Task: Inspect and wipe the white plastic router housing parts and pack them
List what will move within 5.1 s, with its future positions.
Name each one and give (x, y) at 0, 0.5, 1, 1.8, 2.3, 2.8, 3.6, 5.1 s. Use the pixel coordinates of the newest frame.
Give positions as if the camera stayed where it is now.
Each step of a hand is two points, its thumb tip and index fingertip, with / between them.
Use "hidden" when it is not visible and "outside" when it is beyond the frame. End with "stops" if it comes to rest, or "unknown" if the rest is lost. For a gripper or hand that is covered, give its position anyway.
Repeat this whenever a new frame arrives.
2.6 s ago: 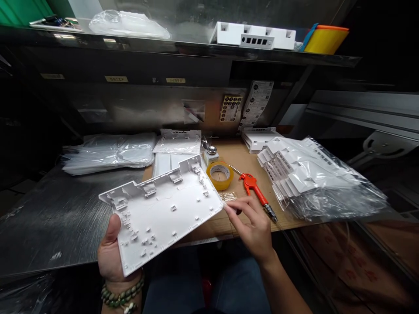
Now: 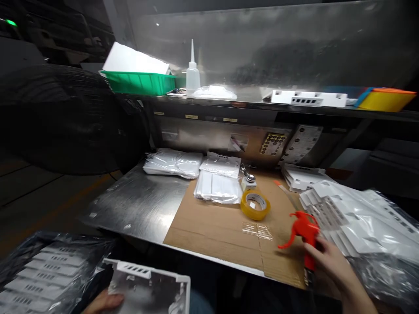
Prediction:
white plastic router housing: (155, 289) (126, 308) (128, 313) hidden hidden (256, 254) (293, 249) (257, 211)
orange air blow gun: (306, 232) (271, 272) outside outside (295, 214) (328, 220) stops

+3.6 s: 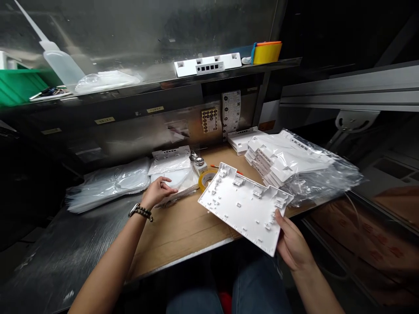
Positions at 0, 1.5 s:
white plastic router housing: (245, 206) (204, 194)
clear plastic bag: (175, 184) (169, 189)
left hand: (178, 189)/(171, 182) (173, 179)/(181, 164)
right hand: (273, 210)/(267, 205) (215, 219)/(214, 208)

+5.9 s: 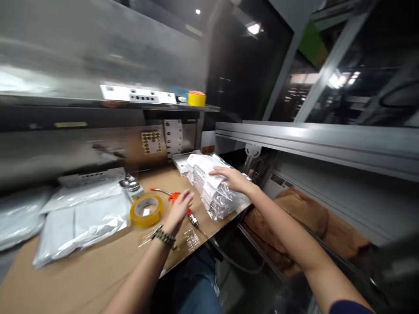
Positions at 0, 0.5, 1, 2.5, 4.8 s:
stack of bagged router housings: (216, 186) (220, 184) (217, 184) (53, 291) outside
left hand: (194, 192)/(193, 189) (202, 178)/(201, 178) (204, 177)/(199, 176) outside/(14, 249) unknown
right hand: (221, 181)/(208, 174) (220, 165)/(225, 175) (218, 172)/(221, 177) (121, 282)/(98, 240) outside

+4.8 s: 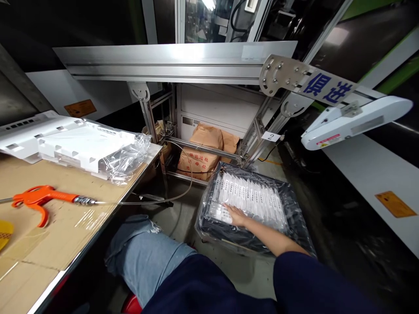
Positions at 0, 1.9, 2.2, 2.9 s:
white plastic router housing: hidden (113, 86) hidden outside
right hand: (226, 222)/(224, 213) (169, 72)/(176, 60) outside outside

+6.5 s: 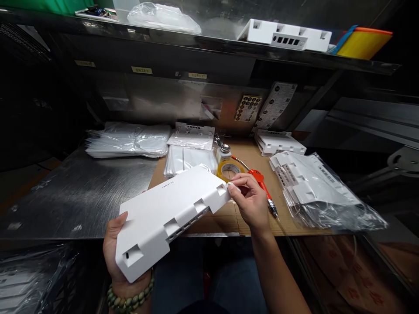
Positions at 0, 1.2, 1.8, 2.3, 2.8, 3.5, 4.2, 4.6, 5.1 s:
white plastic router housing: (172, 216) (175, 210) (187, 215) (192, 216) (199, 218) (203, 213) (193, 198) (182, 197) (169, 207)
small white wipe: (230, 185) (185, 220) (247, 197) (252, 199) (259, 194) (262, 208) (174, 251) (199, 226) (237, 206)
left hand: (124, 212)/(135, 197) (135, 208)/(144, 191) (96, 219)/(145, 185) (137, 206)/(156, 191) (173, 241)/(167, 228) (159, 203)/(177, 190) (160, 187)/(176, 173) (139, 195)/(155, 177) (121, 210)/(141, 186)
right hand: (229, 185)/(230, 188) (189, 225)/(186, 222) (245, 197)/(239, 193) (252, 203)/(246, 201) (263, 193)/(254, 196) (264, 209)/(260, 202) (185, 253)/(177, 248) (209, 228)/(204, 226) (238, 211)/(235, 206)

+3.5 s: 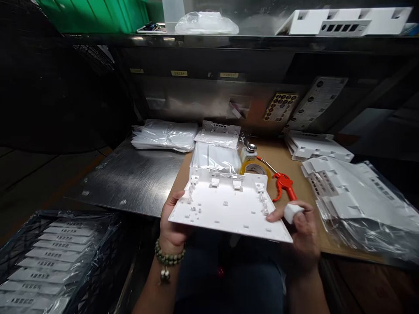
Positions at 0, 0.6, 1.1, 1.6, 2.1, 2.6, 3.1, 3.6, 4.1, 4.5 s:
white plastic router housing: (228, 206) (219, 191) (208, 189) (196, 196) (206, 213) (219, 217) (226, 216) (217, 201) (216, 188) (222, 189)
small white wipe: (292, 212) (202, 232) (224, 216) (263, 205) (273, 180) (276, 179) (230, 176) (291, 171) (279, 172) (286, 175)
left hand: (188, 190)/(204, 181) (192, 176)/(205, 166) (174, 180)/(186, 168) (159, 192)/(174, 174) (164, 195)/(190, 186) (180, 198)/(189, 181) (212, 199)/(210, 179) (183, 183)/(200, 175) (183, 177)/(203, 183) (190, 178)/(211, 182)
right hand: (294, 212)/(290, 205) (211, 236)/(205, 230) (233, 220)/(230, 217) (264, 210)/(262, 205) (279, 185)/(276, 181) (277, 182)/(274, 180) (235, 184)/(232, 177) (287, 174)/(286, 170) (282, 174)/(276, 172) (290, 176)/(285, 174)

